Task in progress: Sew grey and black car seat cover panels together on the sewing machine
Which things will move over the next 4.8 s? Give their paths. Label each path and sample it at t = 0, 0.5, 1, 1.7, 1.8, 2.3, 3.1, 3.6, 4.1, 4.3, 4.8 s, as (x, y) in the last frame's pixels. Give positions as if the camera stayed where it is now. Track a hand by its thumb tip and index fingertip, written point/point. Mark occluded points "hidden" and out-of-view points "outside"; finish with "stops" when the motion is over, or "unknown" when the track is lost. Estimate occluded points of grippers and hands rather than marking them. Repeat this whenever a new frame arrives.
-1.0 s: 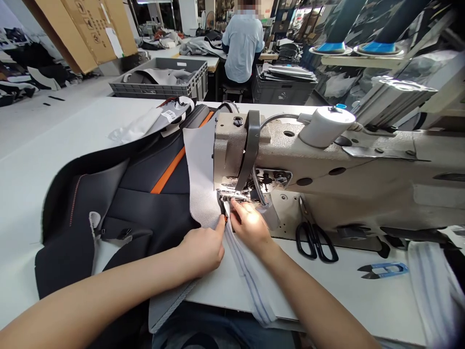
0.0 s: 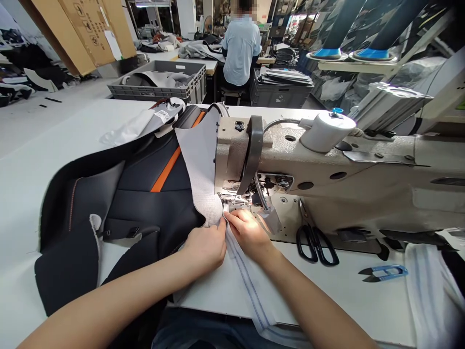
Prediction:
black and grey car seat cover with orange stripe: (138, 199) (136, 195) (131, 202) (136, 191) (136, 191) (142, 194) (143, 184) (142, 178) (139, 171) (162, 161) (166, 164)
long white zipper tape: (247, 283) (235, 270) (226, 299) (233, 283) (235, 284) (230, 284) (251, 283) (264, 274) (373, 288) (253, 246) (242, 241)
black-handled scissors: (313, 236) (313, 236) (313, 236) (313, 236) (313, 236) (313, 236) (313, 236) (313, 236) (313, 236) (313, 236) (319, 252)
left hand: (221, 238)/(223, 219) (196, 264)/(216, 233) (212, 266)/(220, 239) (208, 263)/(223, 230) (202, 252)/(220, 229) (212, 250)/(218, 242) (212, 239)/(220, 221) (216, 216)/(219, 213) (216, 215)/(221, 210) (217, 215)/(220, 205) (212, 215)/(216, 209)
right hand: (231, 221)/(223, 214) (238, 308)/(251, 315) (241, 227)/(233, 218) (232, 214)/(239, 226) (235, 212)/(243, 225) (236, 216)/(232, 215) (228, 220)/(221, 215) (232, 218)/(222, 211) (244, 229)/(234, 220) (301, 246)/(292, 233) (323, 261)/(325, 254)

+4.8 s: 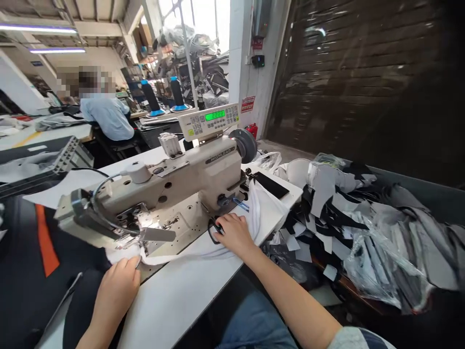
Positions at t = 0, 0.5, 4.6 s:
black and grey car seat cover with orange stripe: (36, 271) outside hidden
black-handled scissors: (215, 228) (188, 264) (195, 242)
left hand: (133, 271)/(139, 263) (125, 314)/(131, 311) outside
right hand: (217, 231)/(217, 226) (203, 261)/(185, 256) (119, 330)/(118, 341)

